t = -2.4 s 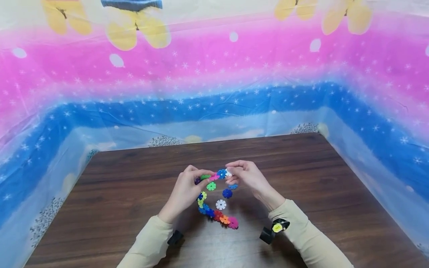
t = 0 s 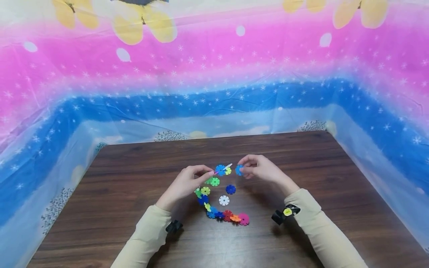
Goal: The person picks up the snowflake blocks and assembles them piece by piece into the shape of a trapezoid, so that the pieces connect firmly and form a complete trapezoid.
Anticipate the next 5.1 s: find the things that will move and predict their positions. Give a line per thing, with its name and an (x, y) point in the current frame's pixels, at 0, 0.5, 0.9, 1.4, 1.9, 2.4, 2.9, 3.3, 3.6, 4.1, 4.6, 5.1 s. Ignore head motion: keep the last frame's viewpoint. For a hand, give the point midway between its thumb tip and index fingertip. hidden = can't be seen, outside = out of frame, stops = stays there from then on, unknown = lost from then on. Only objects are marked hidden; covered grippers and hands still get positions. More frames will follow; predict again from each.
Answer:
multicolored snowflake block chain: (204, 200) (205, 200) (205, 201) (204, 197) (203, 197) (201, 195) (199, 200) (195, 207) stops
light blue snowflake block: (239, 170) (239, 164) (239, 164) (240, 165) (240, 165) (237, 168) (234, 171) (229, 175) (223, 169) (217, 163) (216, 164) (219, 165)
dark blue snowflake block: (231, 189) (231, 189) (231, 189) (231, 189) (231, 189) (231, 189) (231, 189) (231, 189) (231, 189) (230, 189) (235, 183) (231, 160)
left hand: (210, 172) (212, 173) (214, 176) (214, 173) (214, 173) (212, 170) (215, 175) (217, 178) (212, 176) (208, 171) (208, 170) (211, 171)
right hand: (235, 167) (233, 160) (233, 161) (235, 161) (235, 161) (231, 164) (229, 166) (223, 170) (226, 167) (224, 186) (229, 180) (227, 159)

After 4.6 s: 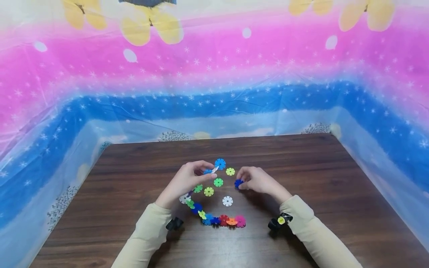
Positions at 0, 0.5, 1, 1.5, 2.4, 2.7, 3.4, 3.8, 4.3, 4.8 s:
light blue snowflake block: (220, 165) (223, 166) (228, 170) (229, 172) (230, 172) (231, 173) (228, 170) (230, 173) stops
dark blue snowflake block: (239, 184) (235, 161) (238, 167) (238, 169) (238, 171) (240, 172) (238, 171) (237, 170) (240, 172) (237, 174)
left hand: (213, 170) (216, 172) (219, 175) (221, 176) (221, 176) (222, 177) (219, 175) (220, 177) stops
right hand: (233, 181) (232, 160) (235, 166) (235, 170) (237, 171) (237, 172) (237, 170) (237, 170) (235, 172) (234, 174)

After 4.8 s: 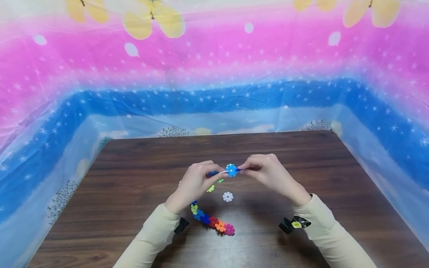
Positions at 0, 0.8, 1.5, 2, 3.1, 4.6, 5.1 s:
multicolored snowflake block chain: (194, 208) (187, 205) (189, 204) (188, 204) (191, 205) (195, 221) (195, 219)
light blue snowflake block: (231, 170) (229, 173) (230, 173) (230, 173) (231, 171) (216, 172) (214, 171)
dark blue snowflake block: (239, 170) (238, 172) (239, 171) (238, 172) (238, 171) (221, 168) (219, 166)
left hand: (223, 174) (219, 176) (221, 176) (220, 176) (221, 174) (211, 170) (209, 167)
right hand: (235, 170) (233, 170) (235, 171) (235, 172) (232, 171) (218, 189) (222, 193)

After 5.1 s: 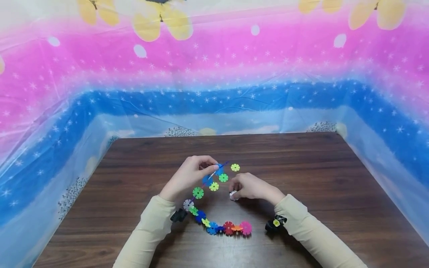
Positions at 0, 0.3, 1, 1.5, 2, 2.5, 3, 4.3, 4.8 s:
multicolored snowflake block chain: (200, 217) (203, 213) (215, 200) (218, 199) (217, 200) (217, 202) (216, 205) (213, 203) (208, 202)
light blue snowflake block: (219, 170) (217, 164) (216, 157) (228, 165) hidden hidden hidden hidden hidden
dark blue snowflake block: (224, 165) (219, 160) (219, 151) (234, 160) (238, 165) (241, 168) (242, 170) (237, 168) (237, 166)
white snowflake block: (233, 195) (237, 194) (246, 162) (247, 156) (248, 161) (251, 163) (249, 167) (245, 165) (245, 161)
left hand: (214, 166) (212, 161) (211, 155) (223, 163) (228, 167) (231, 169) (232, 170) (228, 167) (227, 165)
right hand: (226, 192) (230, 191) (239, 161) (242, 154) (243, 159) (246, 163) (246, 166) (240, 164) (239, 158)

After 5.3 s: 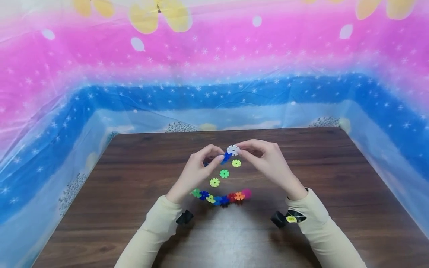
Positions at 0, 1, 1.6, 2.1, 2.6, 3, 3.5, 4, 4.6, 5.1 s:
multicolored snowflake block chain: (204, 196) (214, 213) (215, 216) (214, 216) (222, 220) (237, 222) (237, 222) (238, 224) (240, 229) (243, 229)
light blue snowflake block: hidden (218, 168) (216, 169) (216, 169) (216, 168) (221, 172) (221, 173) (220, 174) (222, 177) (223, 178)
dark blue snowflake block: (227, 157) (221, 161) hidden hidden (218, 161) (222, 166) (221, 166) (222, 167) (223, 170) (223, 171)
white snowflake block: (233, 150) (224, 154) (223, 154) (222, 154) (220, 152) (223, 156) (223, 156) (223, 159) stops
yellow-green snowflake block: (236, 163) (236, 163) (236, 164) (240, 166) (242, 154) (235, 156) (233, 157) (233, 158) (232, 160) (232, 162)
right hand: (231, 149) (229, 151) (231, 163) (235, 164) (237, 154) (232, 157) (230, 158) (230, 159) (230, 161) (229, 162)

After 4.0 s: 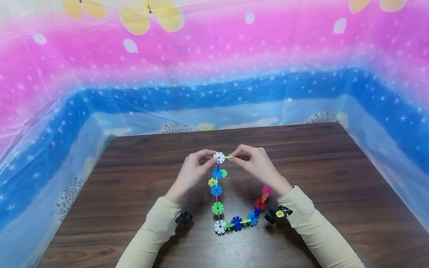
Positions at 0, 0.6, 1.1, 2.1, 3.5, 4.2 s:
light blue snowflake block: (217, 173) (219, 176) (220, 177) (211, 178) stops
dark blue snowflake block: (219, 167) (220, 169) (220, 170) (211, 171) (213, 174) (213, 174)
white snowflake block: (219, 158) (220, 160) (220, 161) (211, 162) (214, 166) (214, 165)
yellow-green snowflake block: (229, 157) (228, 159) (228, 161) (219, 163) (223, 166) (222, 166)
green snowflake block: (224, 173) (224, 173) (224, 173) (222, 173) (231, 165) (229, 166)
right hand: (226, 158) (226, 160) (225, 161) (218, 172) (227, 161) (226, 162)

